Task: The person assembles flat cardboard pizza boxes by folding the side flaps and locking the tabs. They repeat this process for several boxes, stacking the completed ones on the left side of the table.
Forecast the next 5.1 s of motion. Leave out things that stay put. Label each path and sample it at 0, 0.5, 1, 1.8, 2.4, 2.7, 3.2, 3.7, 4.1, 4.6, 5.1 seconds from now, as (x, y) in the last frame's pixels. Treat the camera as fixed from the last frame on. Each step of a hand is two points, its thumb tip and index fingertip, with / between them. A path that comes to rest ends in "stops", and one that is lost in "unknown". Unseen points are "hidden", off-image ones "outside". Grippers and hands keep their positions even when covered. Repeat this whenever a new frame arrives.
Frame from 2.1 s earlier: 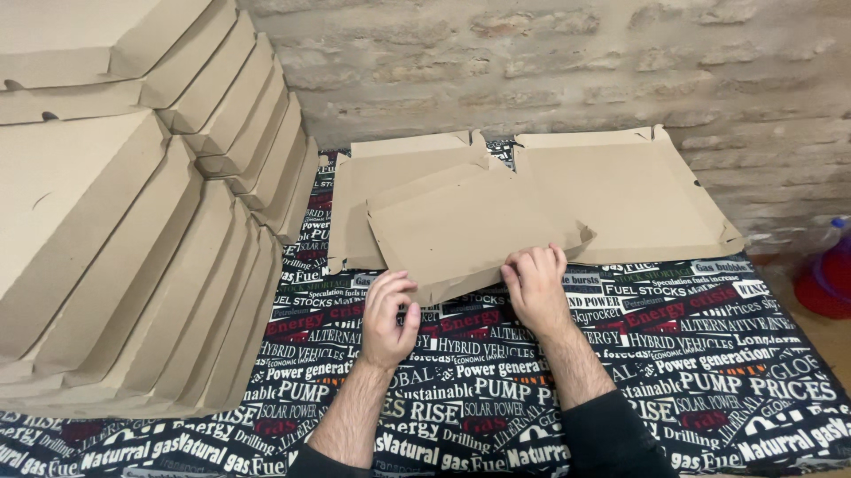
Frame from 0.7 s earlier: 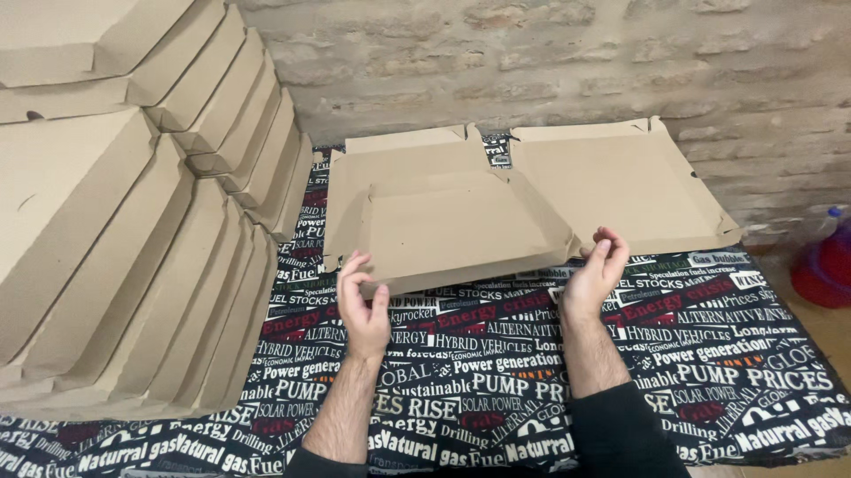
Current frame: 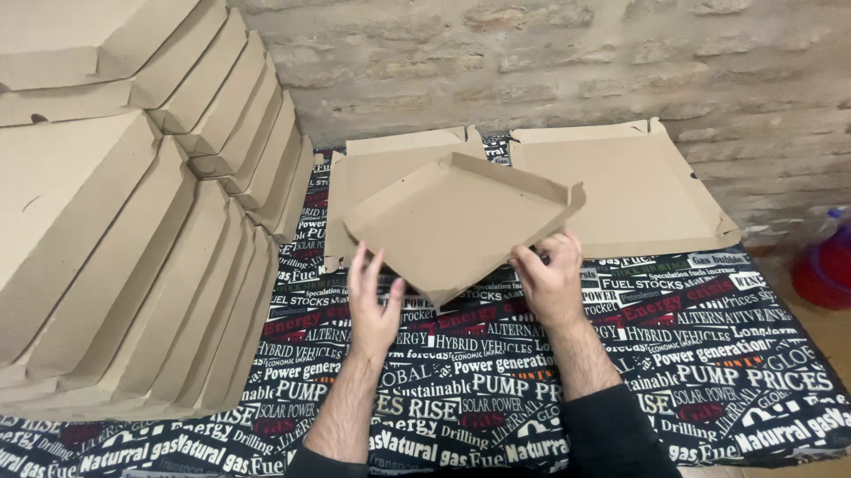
brown cardboard pizza box base: (459, 226) (454, 231) (459, 230) (464, 228) (469, 226) (471, 224) (474, 223) (461, 244) (454, 234) (494, 226) (486, 229)
left hand: (400, 279)/(383, 249) (425, 313)/(418, 314) (428, 318)/(421, 321) (423, 305)/(420, 306) (432, 303)/(431, 301) (430, 300)/(427, 301) (436, 296)/(427, 288) (375, 292)/(367, 292) (363, 286)/(324, 258) (425, 304)/(411, 265) (425, 296)/(422, 294)
right hand: (512, 257)/(516, 249) (501, 264)/(512, 264) (504, 262)/(512, 262) (498, 267)/(508, 264) (496, 267)/(507, 265) (493, 268)/(505, 266) (495, 267)/(506, 258) (552, 248)/(570, 221) (538, 248)/(538, 237) (499, 263)/(485, 253) (488, 271)/(473, 262)

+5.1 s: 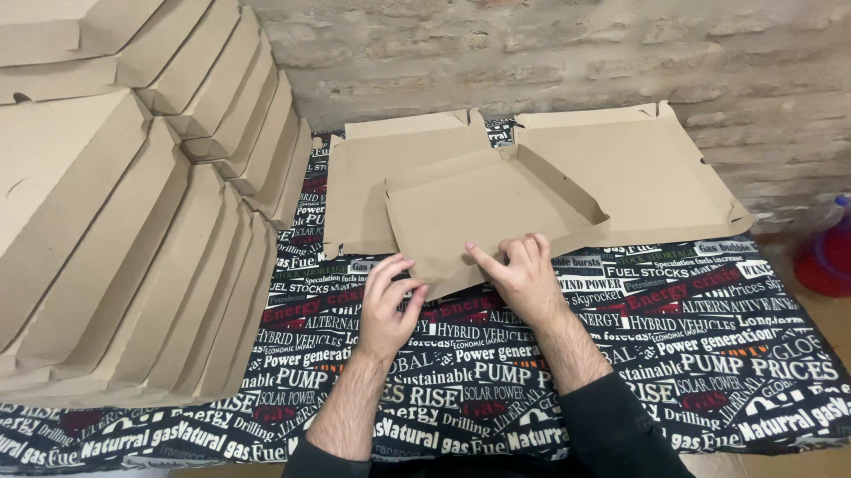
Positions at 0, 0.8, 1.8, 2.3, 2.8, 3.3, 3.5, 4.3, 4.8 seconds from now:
brown cardboard pizza box base: (488, 216) (486, 216) (440, 202) (402, 193) stops
brown cardboard pizza box lid: (624, 177) (624, 177) (624, 177) (624, 177) (624, 177) (618, 175) (622, 168) (634, 222) (642, 224)
left hand: (426, 285)/(422, 283) (439, 295)/(425, 277) (390, 270)/(378, 253) (388, 269)/(371, 252) (394, 272)/(382, 258) (393, 273)/(383, 258) (394, 274)/(383, 261) (549, 276)/(548, 272) (560, 281)/(553, 263)
right hand: (489, 259)/(474, 250) (491, 269)/(481, 249) (477, 258)/(478, 255) (444, 250)/(432, 238) (584, 248)/(588, 221) (603, 245)/(602, 242) (624, 217)/(622, 211) (601, 275)/(617, 275) (595, 279)/(610, 272)

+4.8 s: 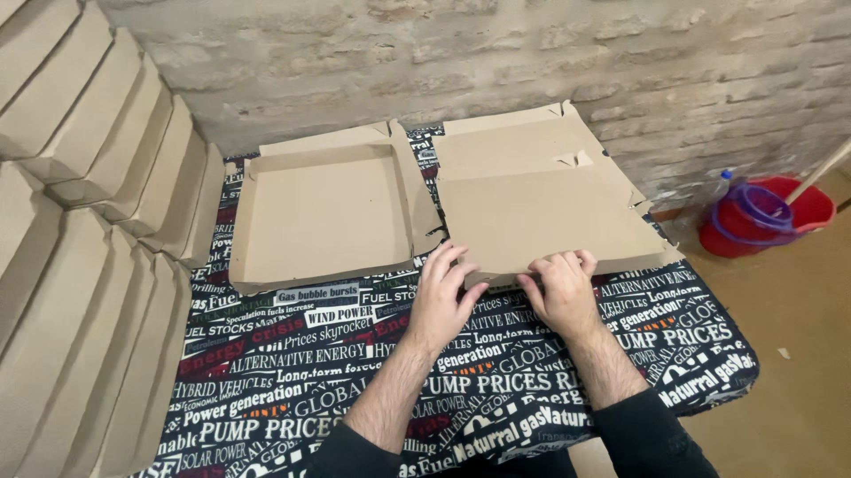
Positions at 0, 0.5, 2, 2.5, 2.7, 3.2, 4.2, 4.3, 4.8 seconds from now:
brown cardboard pizza box lid: (548, 222) (529, 220) (542, 223) (534, 223) (529, 220) (534, 231) (540, 223) stops
left hand: (486, 284)/(477, 267) (444, 266)/(434, 265) (481, 289)/(481, 285) (494, 294)/(481, 272) (467, 279)/(461, 273) (437, 265)/(425, 255) (478, 290)/(474, 288) (482, 290)/(478, 287) (487, 294)/(483, 291)
right hand: (519, 276)/(531, 268) (613, 254)/(654, 221) (528, 273)/(512, 265) (518, 283)/(505, 273) (544, 265)/(554, 237) (609, 255)/(655, 225) (529, 275)/(515, 261) (529, 279)/(515, 267) (527, 282)/(511, 271)

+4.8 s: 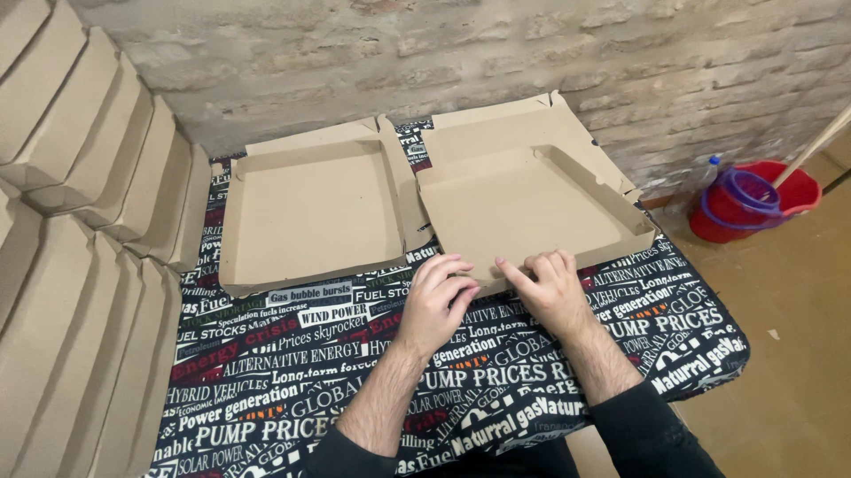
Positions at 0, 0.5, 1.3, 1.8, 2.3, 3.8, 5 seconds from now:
brown cardboard pizza box lid: (527, 215) (517, 209) (526, 218) (523, 216) (526, 215) (510, 162) (301, 182)
left hand: (479, 288)/(475, 285) (456, 273)/(445, 267) (471, 286)/(465, 255) (464, 289)/(454, 292) (467, 282)/(467, 276) (283, 280)/(253, 252) (283, 320)/(267, 317)
right hand: (519, 275)/(503, 265) (554, 251)/(586, 220) (537, 259)/(527, 248) (517, 283)/(527, 240) (513, 283)/(522, 251) (581, 199)/(587, 191) (343, 212)/(322, 176)

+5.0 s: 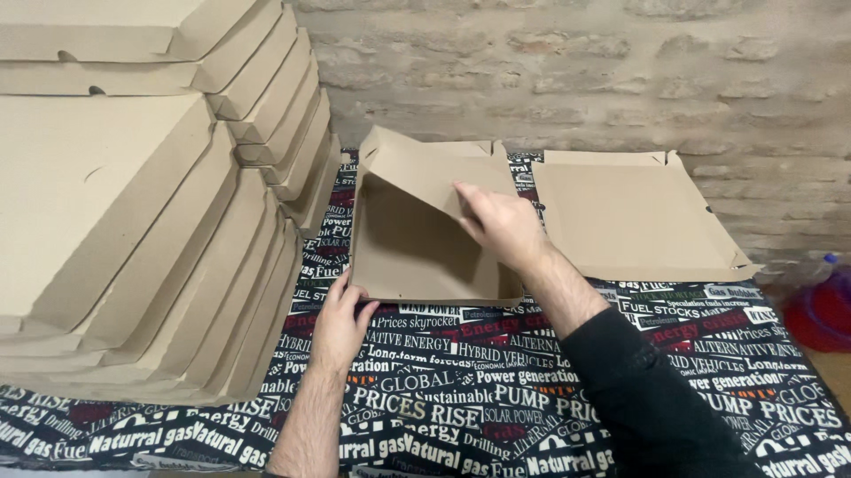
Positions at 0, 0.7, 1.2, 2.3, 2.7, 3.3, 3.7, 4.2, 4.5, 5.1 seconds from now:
brown cardboard pizza box lid: (436, 186) (432, 217) (435, 231) (434, 234) (432, 233) (433, 230) (414, 201) outside outside outside
left hand: (378, 304)/(365, 297) (375, 301)/(332, 271) (374, 316)/(358, 267) (372, 296)/(350, 274) (353, 295)/(338, 274) (413, 280)/(385, 276) (356, 268)/(330, 255) outside outside outside
right hand: (462, 221)/(459, 185) (422, 281)/(406, 258) (445, 312)/(422, 283) (513, 284)/(521, 294) (518, 273)/(516, 274) (514, 273)/(507, 280) (517, 272)/(502, 278) (499, 286)/(490, 289) (494, 291)/(485, 291) (495, 295)/(486, 295)

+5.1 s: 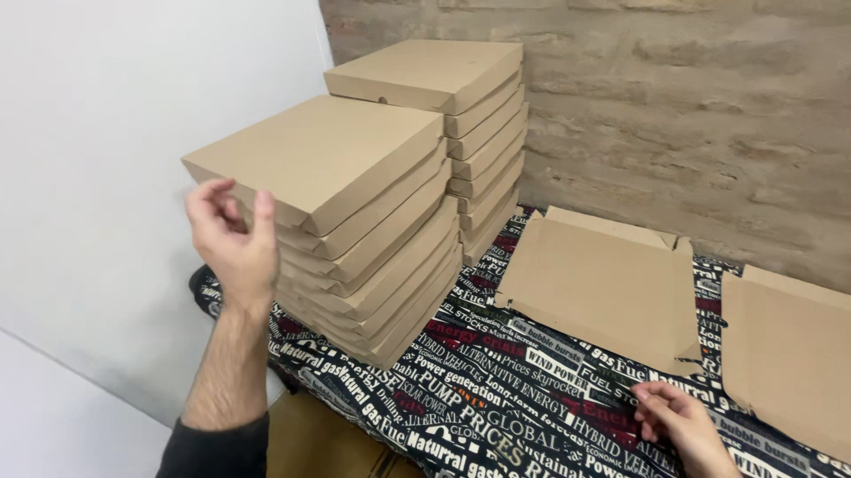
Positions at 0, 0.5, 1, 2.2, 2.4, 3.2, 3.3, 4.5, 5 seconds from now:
brown cardboard pizza box base: (601, 287) (601, 287) (594, 280) (596, 314) (596, 312) (613, 315) (616, 317) (614, 311) (620, 323)
left hand: (260, 192)/(231, 185) (598, 359)/(602, 345) (614, 352)/(615, 349) (604, 415)/(604, 410) (592, 409)/(593, 406) (583, 396)/(581, 397) (583, 396)/(579, 398) (551, 356)/(548, 354) (533, 332)/(506, 290)
right hand: (643, 395)/(632, 391) (680, 385)/(676, 387) (730, 393)/(728, 391) (639, 419)/(645, 387) (635, 406)/(638, 396) (627, 394)/(636, 393) (625, 395)/(633, 393) (795, 417)/(805, 398) (722, 395)/(717, 390)

